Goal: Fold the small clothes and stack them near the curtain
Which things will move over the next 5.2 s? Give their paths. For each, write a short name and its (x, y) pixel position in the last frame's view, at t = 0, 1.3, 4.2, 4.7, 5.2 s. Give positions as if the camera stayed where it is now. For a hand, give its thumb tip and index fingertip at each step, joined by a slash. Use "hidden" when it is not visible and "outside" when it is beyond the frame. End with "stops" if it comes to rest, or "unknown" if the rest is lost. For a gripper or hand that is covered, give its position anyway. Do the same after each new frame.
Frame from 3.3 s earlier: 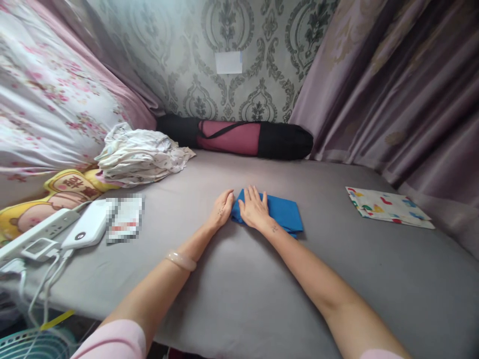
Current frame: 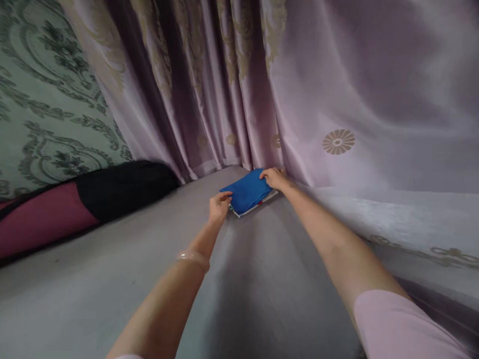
right hand: (265, 175)/(259, 179) (228, 200)/(231, 191) (141, 292)/(147, 268) (140, 293)/(145, 269) (138, 293)/(143, 271)

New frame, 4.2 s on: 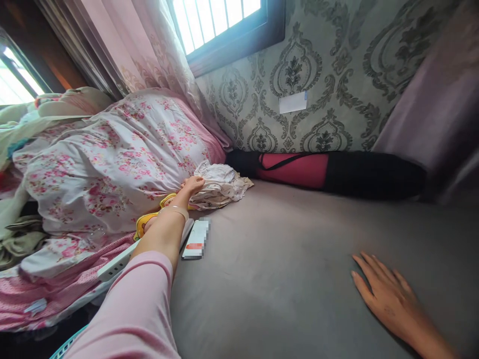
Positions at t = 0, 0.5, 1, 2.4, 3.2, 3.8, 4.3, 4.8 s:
white baby shirt with blue trim: (215, 178) (221, 172) (256, 170) (302, 225) (355, 260) (358, 264) (365, 257) (367, 257)
left hand: (207, 180)/(205, 181) (223, 152)/(222, 149) (253, 135)/(255, 127) (293, 207)/(292, 187) (349, 237)/(349, 229) (352, 239)/(350, 236) (323, 246)/(320, 229) (319, 234)/(320, 233)
right hand: (356, 276)/(354, 258) (355, 276)/(353, 258) (356, 275)/(353, 258) (327, 223)/(328, 224) (360, 235)/(358, 235) (365, 237)/(356, 237) (398, 224)/(396, 227) (403, 225)/(401, 229)

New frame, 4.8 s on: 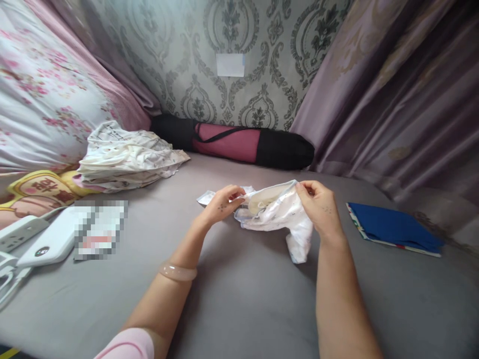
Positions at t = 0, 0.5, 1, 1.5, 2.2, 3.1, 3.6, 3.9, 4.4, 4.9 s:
white baby shirt with blue trim: (274, 210) (271, 211) (262, 207) (271, 195) (283, 201) (275, 197) (275, 199) (274, 201) (268, 183) (272, 215)
left hand: (244, 199)/(245, 198) (244, 191)/(244, 193) (240, 166)/(236, 165) (240, 133)/(236, 132) (248, 161)/(245, 159) (250, 152)/(247, 151) (247, 145)/(246, 145) (245, 139)/(243, 140) (246, 136)/(243, 137) (226, 165)/(229, 149)
right hand: (296, 183)/(295, 187) (294, 186)/(293, 190) (301, 187)/(298, 189) (333, 151)/(327, 149) (334, 191)/(322, 186) (325, 178)/(319, 174) (325, 173)/(319, 168) (327, 155)/(319, 156) (321, 146)/(314, 149) (348, 179)/(338, 165)

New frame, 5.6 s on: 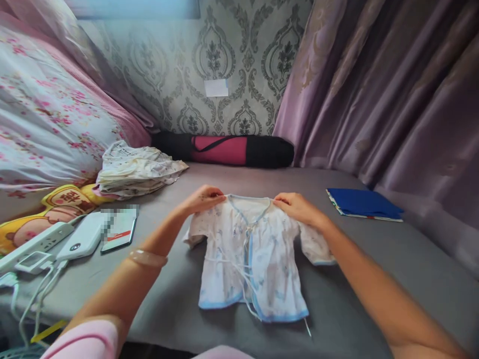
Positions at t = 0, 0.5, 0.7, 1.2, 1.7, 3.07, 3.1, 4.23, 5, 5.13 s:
white baby shirt with blue trim: (251, 257) (251, 241) (249, 233) (249, 220) (255, 220) (248, 220) (247, 220) (249, 218) stops
left hand: (228, 198)/(224, 203) (231, 199)/(230, 201) (232, 193)/(232, 195) (234, 186)/(233, 187) (257, 193)/(259, 190) (269, 208)/(264, 199) (269, 208)/(264, 199) (206, 202)/(205, 201) (215, 198)/(216, 196) (212, 198)/(212, 195)
right hand: (274, 201)/(272, 206) (268, 203)/(269, 205) (267, 197)/(267, 200) (266, 190)/(267, 192) (282, 187)/(281, 199) (311, 202)/(310, 197) (311, 202)/(310, 197) (256, 192)/(253, 193) (232, 191)/(228, 192) (232, 192)/(228, 192)

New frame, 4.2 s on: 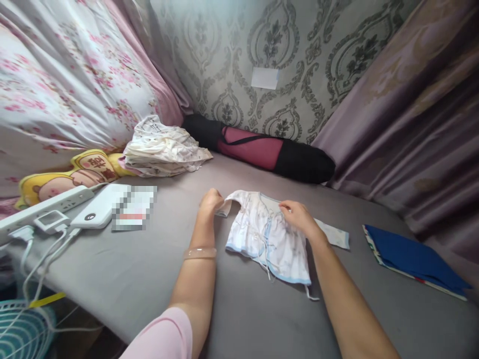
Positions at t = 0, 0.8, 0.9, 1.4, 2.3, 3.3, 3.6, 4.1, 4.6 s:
left hand: (224, 202)/(223, 201) (234, 201)/(235, 198) (231, 199)/(232, 196) (219, 185)/(215, 186) (220, 184)/(220, 185) (208, 192)/(207, 185) (209, 192)/(207, 185) (211, 193)/(209, 183) (261, 243)/(262, 246)
right hand: (282, 208)/(277, 207) (253, 197)/(248, 196) (253, 198)/(248, 196) (248, 198)/(247, 196) (247, 198)/(246, 199) (247, 198)/(245, 198) (253, 199)/(248, 199) (325, 232)/(324, 225) (272, 244)/(268, 247)

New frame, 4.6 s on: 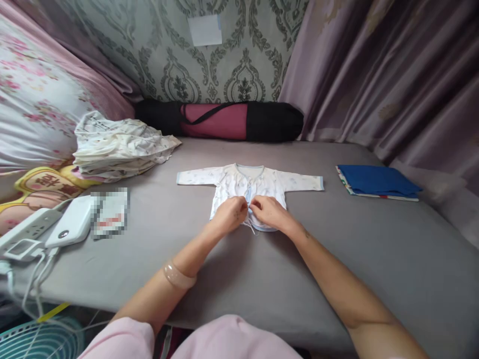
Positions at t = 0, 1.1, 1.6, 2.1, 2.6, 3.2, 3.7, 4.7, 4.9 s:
left hand: (243, 207)/(245, 209) (244, 216)/(244, 215) (248, 216)/(242, 213) (242, 210)/(241, 213) (242, 210)/(240, 212) (252, 214)/(255, 219) (226, 213)/(223, 203) (210, 223)/(214, 221) (213, 221)/(211, 222)
right hand: (252, 205)/(251, 209) (252, 219)/(252, 214) (256, 209)/(255, 212) (252, 202)/(252, 205) (251, 202)/(252, 205) (252, 200)/(252, 203) (260, 204)/(258, 209) (287, 226)/(297, 228) (280, 215)/(292, 221)

